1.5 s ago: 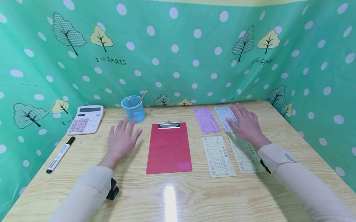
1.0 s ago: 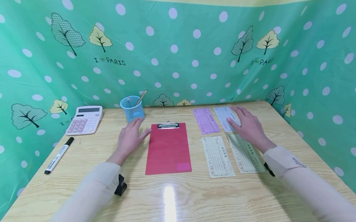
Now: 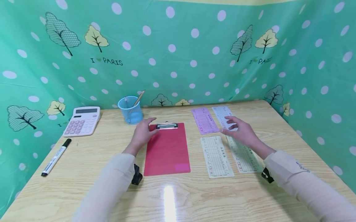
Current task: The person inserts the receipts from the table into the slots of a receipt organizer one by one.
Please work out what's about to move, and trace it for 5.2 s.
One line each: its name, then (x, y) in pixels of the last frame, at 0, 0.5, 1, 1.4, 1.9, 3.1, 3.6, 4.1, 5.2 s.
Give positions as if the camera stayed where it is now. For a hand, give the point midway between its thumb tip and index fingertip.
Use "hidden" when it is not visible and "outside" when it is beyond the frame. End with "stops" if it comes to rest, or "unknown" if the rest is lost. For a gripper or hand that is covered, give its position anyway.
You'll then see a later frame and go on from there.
left hand: (154, 124) (157, 125) (160, 125) (160, 126) (161, 126) (161, 128) (161, 128) (161, 129) (161, 131)
right hand: (223, 124) (218, 137) (218, 143) (218, 145) (217, 145) (217, 145) (217, 145) (217, 145) (216, 154)

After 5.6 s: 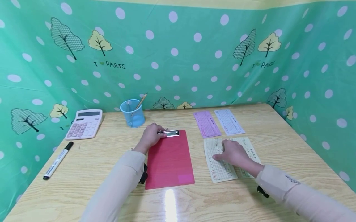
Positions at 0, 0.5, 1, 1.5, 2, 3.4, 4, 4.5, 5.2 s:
red clipboard with metal clip: (169, 158) (169, 159) (169, 158) (169, 158) (169, 159) (162, 160) (169, 175) stops
cream paper receipt: (220, 160) (218, 160) (219, 158) (219, 158) (217, 157) (187, 158) (175, 161) (171, 159) (171, 156)
right hand: (217, 157) (217, 149) (222, 150) (221, 152) (222, 154) (192, 153) (177, 155) (174, 150) (179, 149)

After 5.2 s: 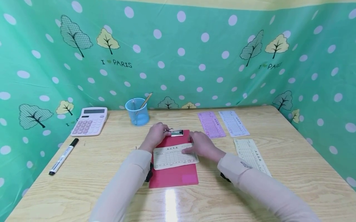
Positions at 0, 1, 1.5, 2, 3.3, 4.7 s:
red clipboard with metal clip: (173, 173) (172, 162) stops
cream paper receipt: (175, 156) (173, 145) (172, 143) stops
right hand: (183, 149) (181, 139) (181, 136) (181, 136) (181, 137) (179, 144)

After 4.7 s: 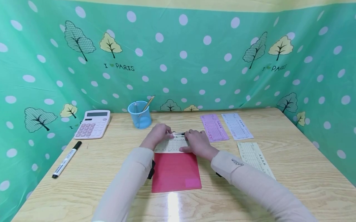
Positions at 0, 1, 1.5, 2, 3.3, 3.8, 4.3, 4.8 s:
right hand: (181, 147) (181, 147) (184, 141) (207, 136) (262, 157) (260, 159) stops

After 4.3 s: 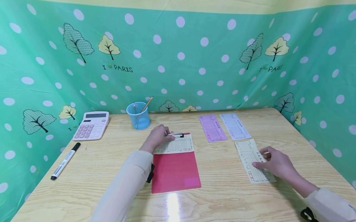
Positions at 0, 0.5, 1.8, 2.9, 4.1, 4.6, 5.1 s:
cream paper receipt: (254, 161) (254, 161) (235, 146) (186, 154) (175, 150) (175, 149) (173, 149)
right hand: (257, 158) (260, 160) (244, 140) (191, 147) (183, 147) stops

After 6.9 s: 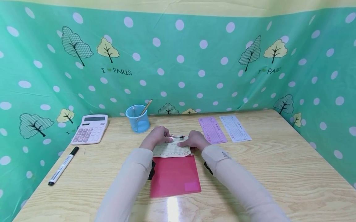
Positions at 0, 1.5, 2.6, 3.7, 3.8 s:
right hand: (181, 146) (181, 147) (182, 147) (197, 142) (201, 140)

